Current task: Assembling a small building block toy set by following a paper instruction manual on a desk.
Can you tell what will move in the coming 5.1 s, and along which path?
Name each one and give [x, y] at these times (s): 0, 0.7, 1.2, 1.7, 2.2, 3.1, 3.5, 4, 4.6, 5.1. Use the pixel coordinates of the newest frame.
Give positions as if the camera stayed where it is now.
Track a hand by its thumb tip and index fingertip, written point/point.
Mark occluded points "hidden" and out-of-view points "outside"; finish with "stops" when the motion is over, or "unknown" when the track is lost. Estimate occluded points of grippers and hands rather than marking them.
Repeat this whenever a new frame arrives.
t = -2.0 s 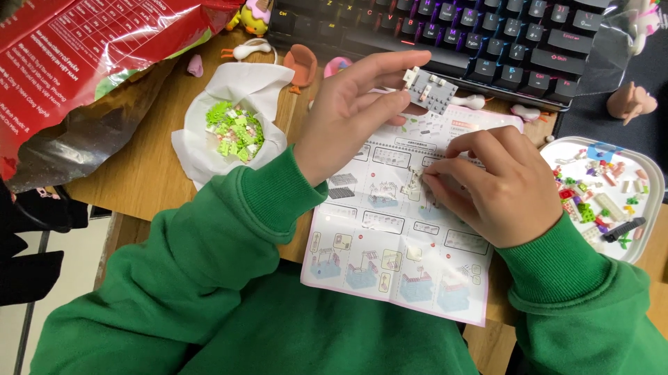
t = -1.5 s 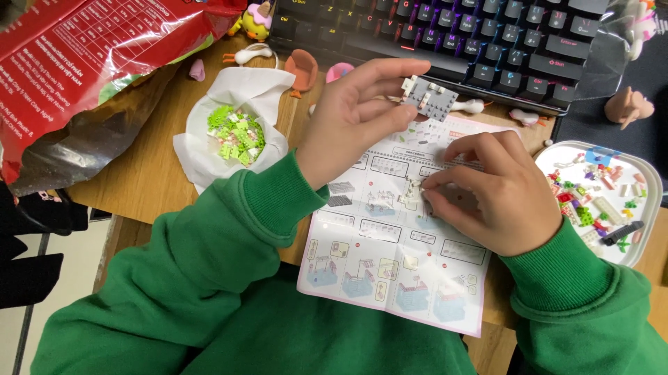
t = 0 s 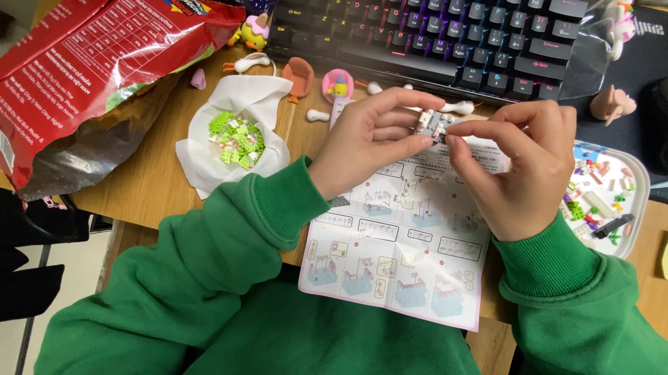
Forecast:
right hand: [453, 127]/[456, 126] [452, 131]/[455, 127] [443, 134]/[450, 128] [466, 127]/[465, 110] [444, 142]/[450, 141] [445, 133]/[480, 105] [452, 131]/[450, 127] [447, 137]/[463, 131] [442, 149]/[459, 121] [443, 154]/[457, 123]

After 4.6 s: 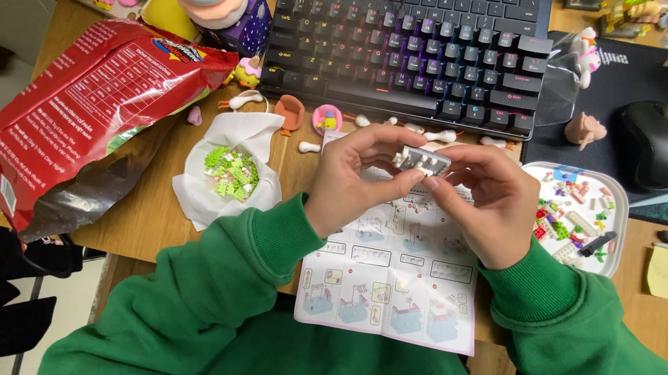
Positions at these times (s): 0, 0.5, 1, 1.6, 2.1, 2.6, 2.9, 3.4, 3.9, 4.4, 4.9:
grey and white block assembly: [423, 161] [420, 164] [421, 163] [420, 166] [418, 168] [416, 162] [422, 156] [418, 161] [401, 149] [394, 136] [396, 137]
left hand: [417, 177]/[421, 144] [415, 178]/[416, 152] [418, 177]/[417, 153] [418, 181]/[415, 153] [418, 183]/[413, 158] [416, 178]/[413, 146] [419, 173]/[418, 144] [416, 175]/[417, 146] [405, 159]/[412, 129] [397, 144]/[404, 120] [398, 144]/[408, 120]
right hand: [426, 179]/[440, 154] [428, 184]/[438, 155] [428, 182]/[439, 155] [426, 184]/[437, 156] [426, 184]/[437, 161] [423, 178]/[435, 151] [432, 170]/[442, 161] [426, 174]/[437, 161] [431, 182]/[431, 154] [434, 211]/[425, 194] [400, 233]/[386, 218]

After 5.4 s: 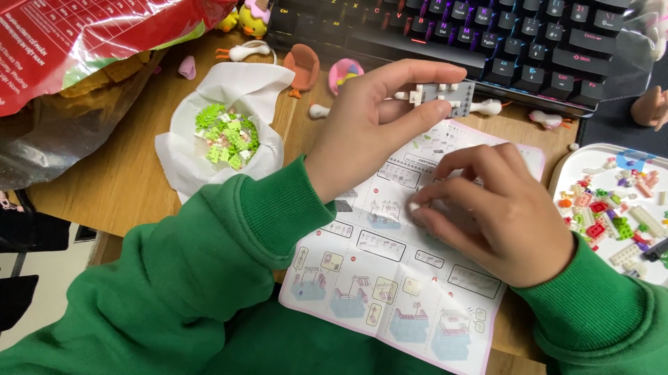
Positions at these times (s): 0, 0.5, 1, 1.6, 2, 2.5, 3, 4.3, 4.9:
grey and white block assembly: [443, 98] [457, 128] [459, 132] [458, 137] [460, 137] [461, 137] [457, 137] [467, 149] [442, 99]
small white brick: [413, 207] [478, 144] [478, 140] [474, 148] [474, 150] [477, 150] [477, 146] hidden hidden
left hand: [447, 106]/[460, 75] [461, 135]/[479, 105] [465, 147]/[481, 114] [463, 153]/[486, 120] [468, 155]/[487, 118] [470, 159]/[490, 118] [465, 159]/[489, 116] [471, 174]/[495, 131] [455, 126]/[462, 83]
right hand: [417, 213]/[417, 197] [482, 142]/[496, 133] [482, 139]/[502, 124] [477, 157]/[479, 148] [477, 158]/[479, 148] [481, 155]/[484, 152] [480, 156]/[481, 150] [481, 163]/[481, 159] [503, 152]/[503, 132]

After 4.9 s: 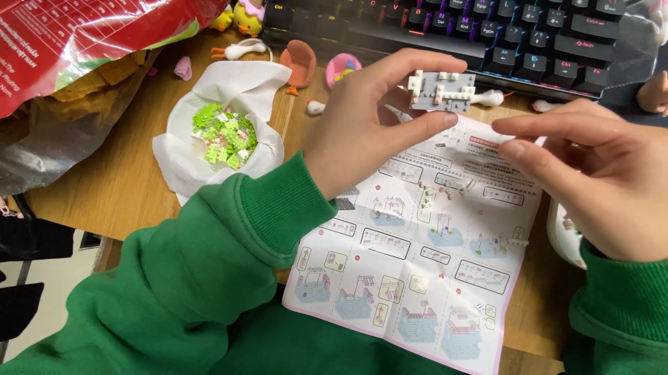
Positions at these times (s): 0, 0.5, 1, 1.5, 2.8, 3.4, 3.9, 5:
grey and white block assembly: [441, 91] [436, 86] [430, 80] [422, 80] [447, 100] [468, 133] stops
small white block piece: [428, 193] [428, 193] [428, 193] [422, 203] [493, 147] [499, 140] [496, 143] [497, 135]
left hand: [456, 118]/[462, 73] [453, 111]/[459, 66] [451, 106]/[446, 67] [442, 102]/[428, 76] [449, 120]/[464, 81] [458, 152]/[501, 98] [457, 149]/[498, 91] [461, 150]/[498, 88]
right hand: [506, 143]/[505, 123] [514, 167]/[501, 157] [458, 209]/[441, 185] [430, 214]/[425, 196] [501, 149]/[503, 135] [502, 148]/[505, 127] [504, 145]/[502, 134] [508, 135]/[500, 124]

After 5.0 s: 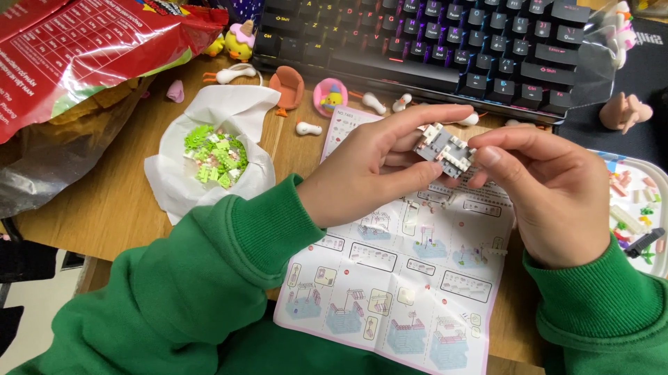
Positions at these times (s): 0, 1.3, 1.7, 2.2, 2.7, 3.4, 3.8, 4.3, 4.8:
grey and white block assembly: [446, 150] [453, 133] [453, 134] [452, 133] [454, 131] [453, 138] [455, 140] [452, 142] [435, 119]
left hand: [439, 169]/[470, 111] [443, 162]/[454, 92] [440, 160]/[450, 95] [441, 161]/[452, 100] [442, 162]/[447, 109] [448, 162]/[451, 130] [438, 147]/[446, 123] [438, 141]/[460, 126] [421, 121]/[428, 117]
right hand: [482, 153]/[475, 143] [469, 156]/[464, 156] [468, 161]/[466, 155] [468, 161]/[464, 157] [466, 162]/[463, 146] [473, 156]/[475, 147] [470, 161]/[474, 148] [474, 170]/[477, 124] [465, 206]/[455, 188]

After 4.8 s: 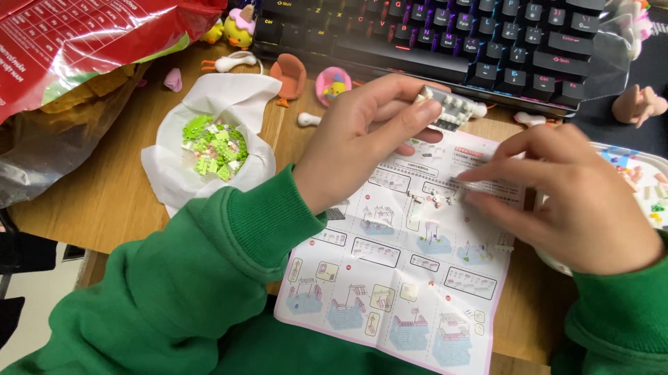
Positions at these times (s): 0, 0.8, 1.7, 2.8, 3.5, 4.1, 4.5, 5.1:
grey and white block assembly: [447, 109] [441, 109] [452, 131] [455, 133] [455, 127] [457, 127] [456, 124] [454, 118]
long thin white plate brick: [503, 247] [493, 253] [496, 143] [483, 154] [480, 148] [480, 147] [474, 144] [472, 137]
left hand: [433, 111]/[439, 107] [425, 101]/[444, 85] [450, 145]/[460, 110] [455, 147]/[474, 107] [461, 157]/[474, 105] [462, 158]/[470, 107] [457, 158]/[463, 95] [461, 158]/[461, 94]
right hand: [474, 201]/[464, 182] [498, 258]/[495, 258] [496, 145]/[508, 120] [488, 149]/[496, 140] [486, 143]/[495, 136] [491, 143]/[494, 136] [481, 137]/[471, 129] [481, 141]/[476, 126]

